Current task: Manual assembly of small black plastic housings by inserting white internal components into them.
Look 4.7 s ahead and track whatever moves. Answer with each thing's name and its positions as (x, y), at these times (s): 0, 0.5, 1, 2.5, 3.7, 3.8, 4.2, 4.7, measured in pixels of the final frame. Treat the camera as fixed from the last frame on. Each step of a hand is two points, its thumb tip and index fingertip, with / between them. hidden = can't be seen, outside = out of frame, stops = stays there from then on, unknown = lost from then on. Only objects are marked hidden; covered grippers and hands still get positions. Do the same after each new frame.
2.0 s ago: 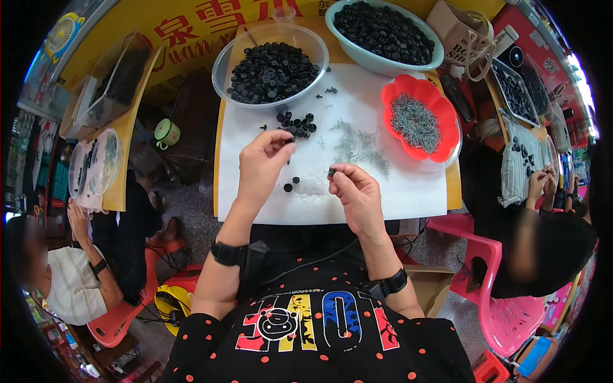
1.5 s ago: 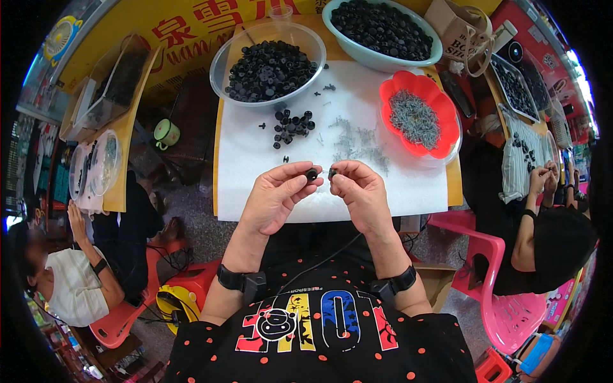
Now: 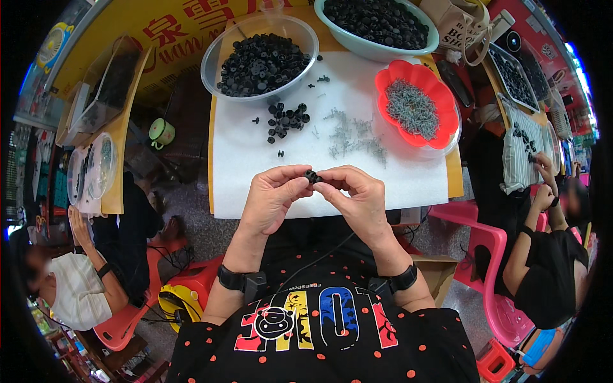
black cup-shaped plastic housing: (310, 176) (308, 175) (309, 175) (309, 184) (322, 183) (326, 184) (325, 180) (331, 177)
small black plastic cap with stem: hidden (317, 177) (314, 178) (314, 181) (327, 182) (329, 184) (329, 178) (332, 175)
left hand: (301, 179)/(307, 166) (298, 176)/(305, 165) (300, 181)/(305, 166) (299, 182)/(306, 173) (313, 174)/(316, 162) (317, 176)/(319, 163) (319, 168)/(321, 165) (323, 187)/(332, 165)

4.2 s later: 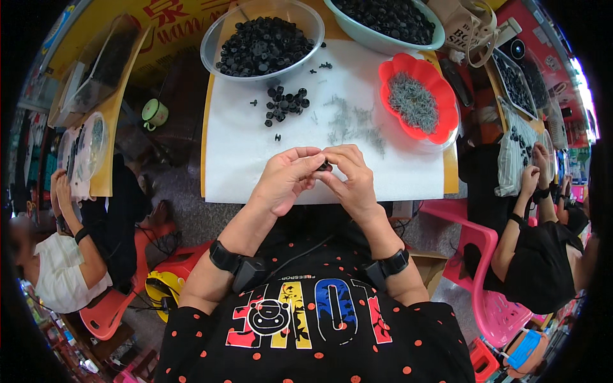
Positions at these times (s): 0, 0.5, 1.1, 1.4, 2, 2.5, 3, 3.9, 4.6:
black cup-shaped plastic housing: (323, 167) (330, 163) (322, 151) (323, 154) (314, 157) (310, 158) (316, 160) (308, 166) (311, 169)
small black plastic cap with stem: (327, 166) (331, 161) (325, 149) (326, 153) (319, 157) (335, 163) (325, 159) (312, 161) (316, 164)
left hand: (317, 154)/(319, 151) (321, 173)/(332, 151) (317, 161)/(322, 141) (318, 163)/(322, 143) (311, 162)/(315, 146) (299, 160)/(307, 148) (306, 164)/(313, 154) (297, 158)/(306, 157) (304, 164)/(312, 160)
right hand: (321, 172)/(324, 156) (323, 172)/(321, 159) (332, 151)/(316, 149) (334, 150)/(315, 150) (323, 162)/(315, 148) (333, 164)/(333, 151) (325, 166)/(327, 149) (319, 171)/(322, 156) (318, 170)/(323, 158)

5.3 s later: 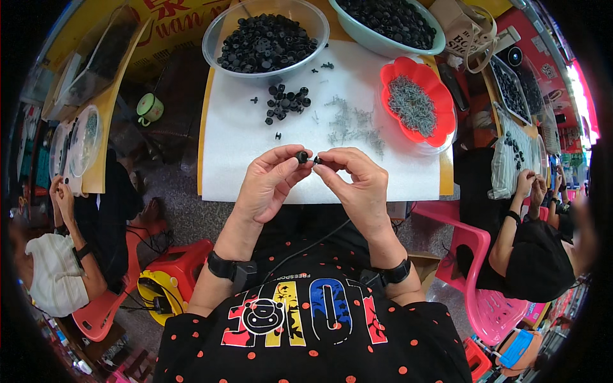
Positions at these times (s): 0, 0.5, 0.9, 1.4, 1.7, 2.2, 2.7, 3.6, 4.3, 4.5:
black cup-shaped plastic housing: (301, 157) (305, 161) (306, 163) (307, 166) (311, 170) (314, 170) (319, 168) stops
left hand: (291, 159)/(299, 148) (296, 165)/(303, 150) (297, 165)/(305, 154) (295, 165)/(302, 153) (300, 168)/(305, 162) (302, 167)/(302, 167) (307, 162)/(305, 166) (314, 159)/(312, 147) (311, 158)/(318, 149) (312, 161)/(317, 149)
right hand: (320, 167)/(323, 153) (316, 170)/(318, 155) (317, 169)/(318, 156) (312, 176)/(317, 156) (311, 182)/(310, 156) (313, 179)/(316, 161) (317, 178)/(322, 158) (318, 172)/(320, 157) stops

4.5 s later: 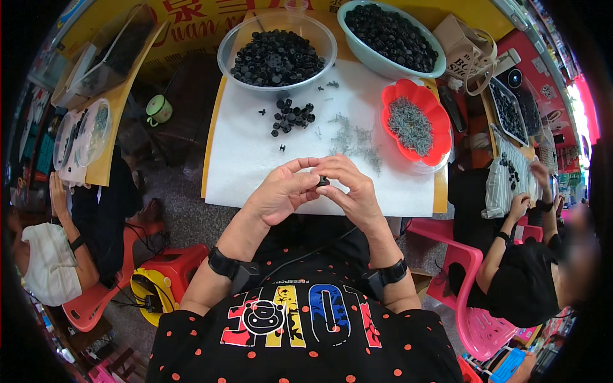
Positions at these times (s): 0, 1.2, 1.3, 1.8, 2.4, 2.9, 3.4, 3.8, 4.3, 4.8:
black cup-shaped plastic housing: (322, 181) (296, 164) (293, 164) (285, 163) (298, 173) hidden hidden hidden hidden (317, 171)
small black plastic cap with stem: (325, 180) hidden hidden (339, 244) (345, 240) (324, 173) (318, 172) (318, 167) (322, 168) (324, 169)
left hand: (313, 173)/(318, 163) (289, 161)/(299, 153) (285, 162)/(296, 154) (277, 161)/(287, 153) (289, 170)/(298, 162) (313, 175)/(317, 166) (306, 168)/(310, 160) (305, 167)/(309, 162) (307, 166)/(311, 163) (308, 169)/(312, 167)
right hand: (317, 188)/(318, 169) (303, 210)/(285, 239) (298, 227)/(282, 245) (358, 238)/(356, 232) (351, 246)/(350, 239) (332, 170)/(320, 162) (329, 167)/(319, 161) (318, 174)/(320, 163) (324, 173)/(328, 162) (325, 178)/(328, 164)

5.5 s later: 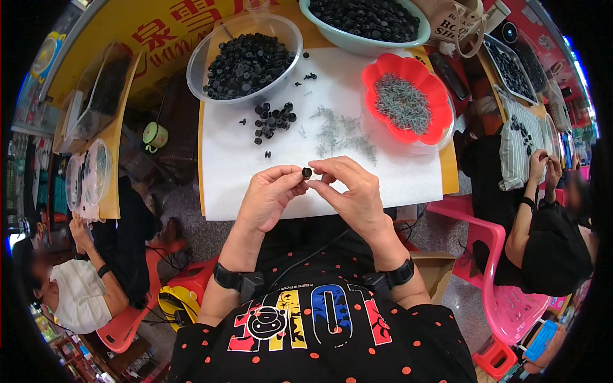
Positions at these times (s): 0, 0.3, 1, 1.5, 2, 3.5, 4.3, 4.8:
black cup-shaped plastic housing: (306, 173) (308, 177) (311, 176) (306, 173) (297, 172) (306, 188) stops
small black plastic cap with stem: (308, 171) (311, 176) (313, 174) (319, 172) (313, 174) (309, 187) stops
left hand: (295, 171)/(302, 170) (296, 175)/(302, 172) (298, 175)/(306, 173) (298, 169)/(308, 166) (287, 172)/(296, 160) (294, 183)/(300, 169) stops
right hand: (315, 181)/(314, 163) (316, 181)/(315, 168) (315, 184)/(317, 170) (321, 177)/(325, 166) (315, 180)/(319, 167) (308, 200)/(307, 180) (309, 203)/(306, 183) (303, 196)/(302, 180)

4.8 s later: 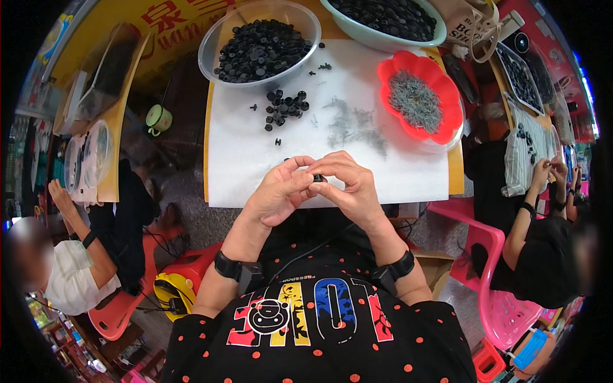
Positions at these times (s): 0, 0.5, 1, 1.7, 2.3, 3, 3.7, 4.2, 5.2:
black cup-shaped plastic housing: (318, 178) (320, 162) hidden hidden hidden hidden hidden hidden hidden
small black plastic cap with stem: (321, 178) (322, 161) hidden hidden hidden hidden hidden hidden hidden
small black plastic cap with stem: (287, 162) (287, 162) (287, 162) (287, 162) (287, 162) (377, 157) (363, 165) (349, 170) (343, 168)
left hand: (308, 175)/(313, 160) (301, 165)/(308, 151) (242, 149)/(244, 138) (241, 147)/(244, 136) (258, 155)/(259, 148) (302, 125)/(303, 120) (332, 140)/(335, 135) (338, 166)/(340, 160) (332, 168)/(335, 163)
right hand: (312, 187)/(312, 171) (315, 171)/(314, 158) outside (376, 18)/(371, 12) (301, 141)/(301, 135) (382, 158)/(375, 145) (367, 166)/(359, 155) (353, 173)/(347, 162) (343, 175)/(343, 163)

